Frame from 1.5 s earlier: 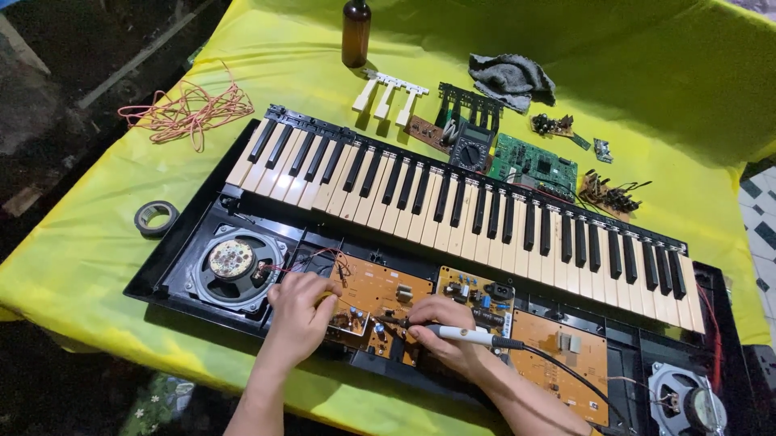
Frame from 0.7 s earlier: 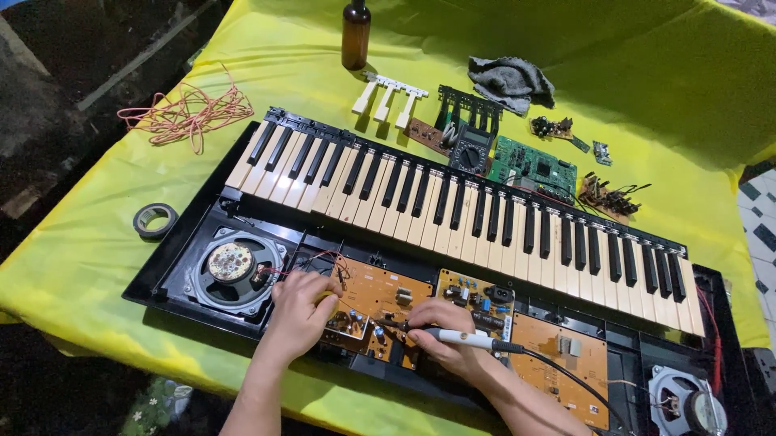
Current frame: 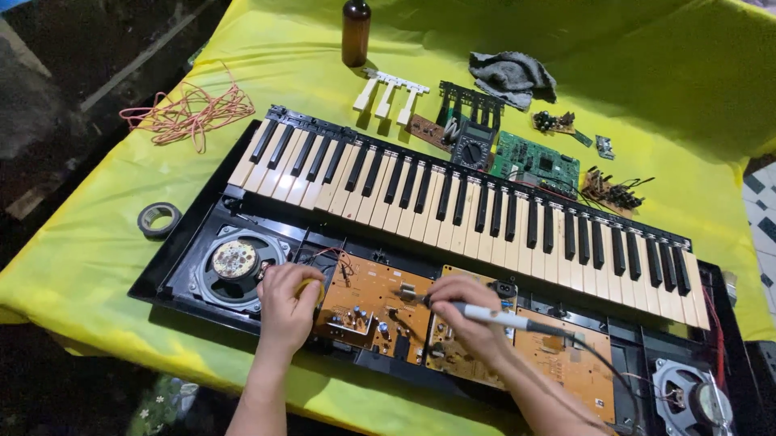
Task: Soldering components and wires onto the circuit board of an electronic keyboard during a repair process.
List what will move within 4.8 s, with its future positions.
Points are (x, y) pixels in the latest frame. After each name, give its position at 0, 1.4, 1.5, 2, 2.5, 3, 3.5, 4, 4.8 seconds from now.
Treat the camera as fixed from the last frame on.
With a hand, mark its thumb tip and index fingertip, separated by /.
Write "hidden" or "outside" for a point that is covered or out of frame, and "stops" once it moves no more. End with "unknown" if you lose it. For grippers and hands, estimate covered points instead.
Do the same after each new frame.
white soldering iron: (478, 314) (425, 298) (424, 298) (425, 301) (423, 302) (426, 305) (425, 305) (421, 308) (414, 308)
yellow spool of solder wire: (314, 289) (316, 293) (315, 293) (309, 297) (312, 297) (314, 301) (312, 300) (304, 300) (300, 300)
left hand: (314, 284)/(323, 283) (324, 290)/(327, 284) (325, 290)/(326, 284) (320, 296)/(321, 291) (323, 296)/(324, 292) (323, 301)/(326, 297) (321, 299)/(324, 295) (313, 299)/(320, 295) (310, 299)/(314, 296)
right hand: (434, 302)/(430, 304) (391, 288)/(388, 282) (390, 288)/(388, 283) (390, 292)/(387, 286) (389, 295)/(385, 290) (394, 294)/(389, 291) (393, 295)/(387, 293) (387, 298)/(385, 299) (381, 301)/(379, 291)

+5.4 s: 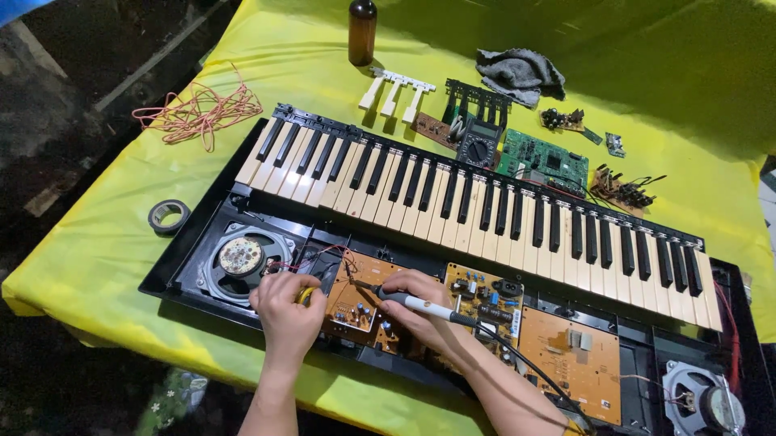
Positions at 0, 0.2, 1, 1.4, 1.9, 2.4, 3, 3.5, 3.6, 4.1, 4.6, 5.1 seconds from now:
white soldering iron: (415, 304) (413, 305) (406, 307) (405, 307) (432, 297) (429, 298) (428, 301) (433, 299) (433, 299) (433, 300) (433, 300) (426, 302)
yellow spool of solder wire: (304, 296) (302, 295) (299, 296) (299, 296) (307, 298) (310, 298) (312, 298) (320, 301) (321, 301) (320, 302) (314, 302) (311, 304)
left hand: (313, 293)/(319, 288) (307, 292)/(314, 288) (306, 292)/(312, 287) (307, 293)/(311, 288) (316, 296)/(322, 292) (320, 295)/(326, 290) (320, 295)/(325, 291) (329, 298)/(333, 293) (328, 298)/(334, 293) (328, 298)/(334, 293) (322, 298)/(328, 296) (318, 300)/(324, 296)
right hand: (381, 301)/(382, 292) (380, 303)/(379, 290) (377, 307)/(374, 291) (377, 307)/(374, 292) (403, 285)/(398, 289) (399, 288)/(396, 291) (399, 290)/(396, 295) (405, 288)/(401, 294) (405, 288)/(402, 295) (403, 289)/(401, 295) (404, 290)/(401, 296) (397, 293)/(394, 298)

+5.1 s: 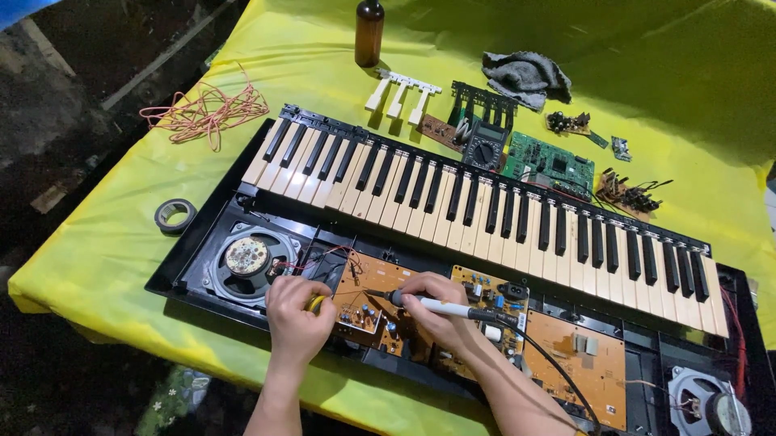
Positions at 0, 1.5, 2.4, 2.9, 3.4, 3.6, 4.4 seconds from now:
white soldering iron: (430, 304) (434, 305) (434, 306) (430, 307) (427, 307) (433, 311) (442, 279)
yellow spool of solder wire: (315, 304) (322, 306) (322, 307) (315, 304) (314, 304) (298, 309) (303, 307)
left hand: (322, 300)/(328, 297) (331, 301)/(338, 297) (331, 302)/(336, 299) (324, 300)/(329, 299) (320, 302)/(328, 300) (310, 302)/(315, 304) (315, 304)/(320, 303)
right hand: (402, 294)/(399, 299) (407, 296)/(403, 301) (407, 298)/(403, 304) (402, 298)/(400, 301) (399, 301)/(396, 302) (403, 303)/(398, 307) (424, 270)/(413, 276)

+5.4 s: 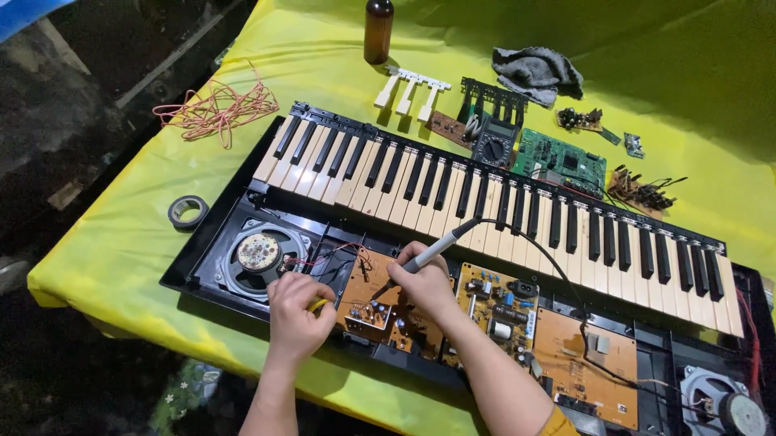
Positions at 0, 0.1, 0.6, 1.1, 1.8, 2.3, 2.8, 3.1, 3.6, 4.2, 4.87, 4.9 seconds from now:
yellow spool of solder wire: (316, 305) (317, 305) (318, 306) (315, 307) (306, 307) (307, 306) (297, 308) (303, 308) (301, 308) (309, 313) (315, 314) (315, 314)
left hand: (325, 302)/(331, 302) (325, 304)/(331, 303) (326, 303)/(332, 301) (326, 305)/(330, 304) (313, 303)/(319, 303) (315, 305)/(320, 303) (306, 304)/(311, 303) (312, 305)/(316, 305) (311, 305)/(315, 306) (318, 310)/(323, 311) stops
right hand: (388, 266)/(398, 273) (387, 268)/(398, 273) (387, 268)/(396, 273) (386, 268)/(396, 273) (377, 271)/(387, 272) (375, 272)/(387, 274) (373, 276)/(382, 275) (372, 276)/(381, 275) (372, 278)/(381, 276) (384, 274)/(393, 275) stops

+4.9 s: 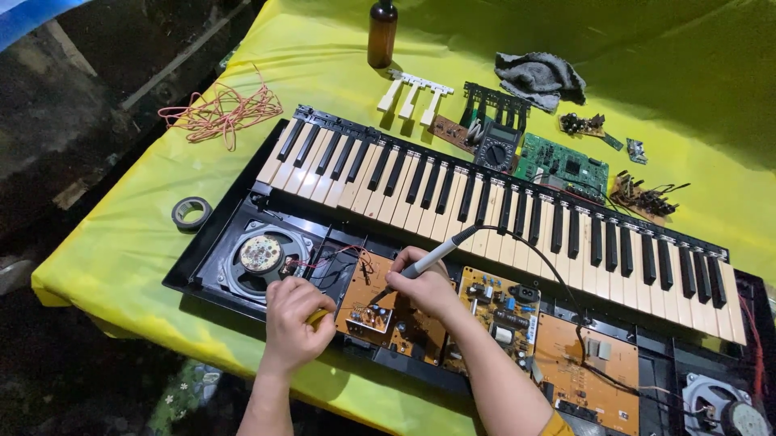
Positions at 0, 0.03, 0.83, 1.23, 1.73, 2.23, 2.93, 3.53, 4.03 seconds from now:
white soldering iron: (427, 260) (427, 260) (426, 263) (412, 288) (413, 283) (414, 280) (398, 334) (399, 329) (413, 295)
right hand: (385, 277)/(393, 277) (385, 277)/(393, 277) (384, 278)/(393, 277) (379, 297)/(387, 302) (380, 293)/(386, 298) (381, 291)/(386, 295) (363, 322)/(369, 324) (365, 320)/(373, 321) (376, 304)/(383, 310)

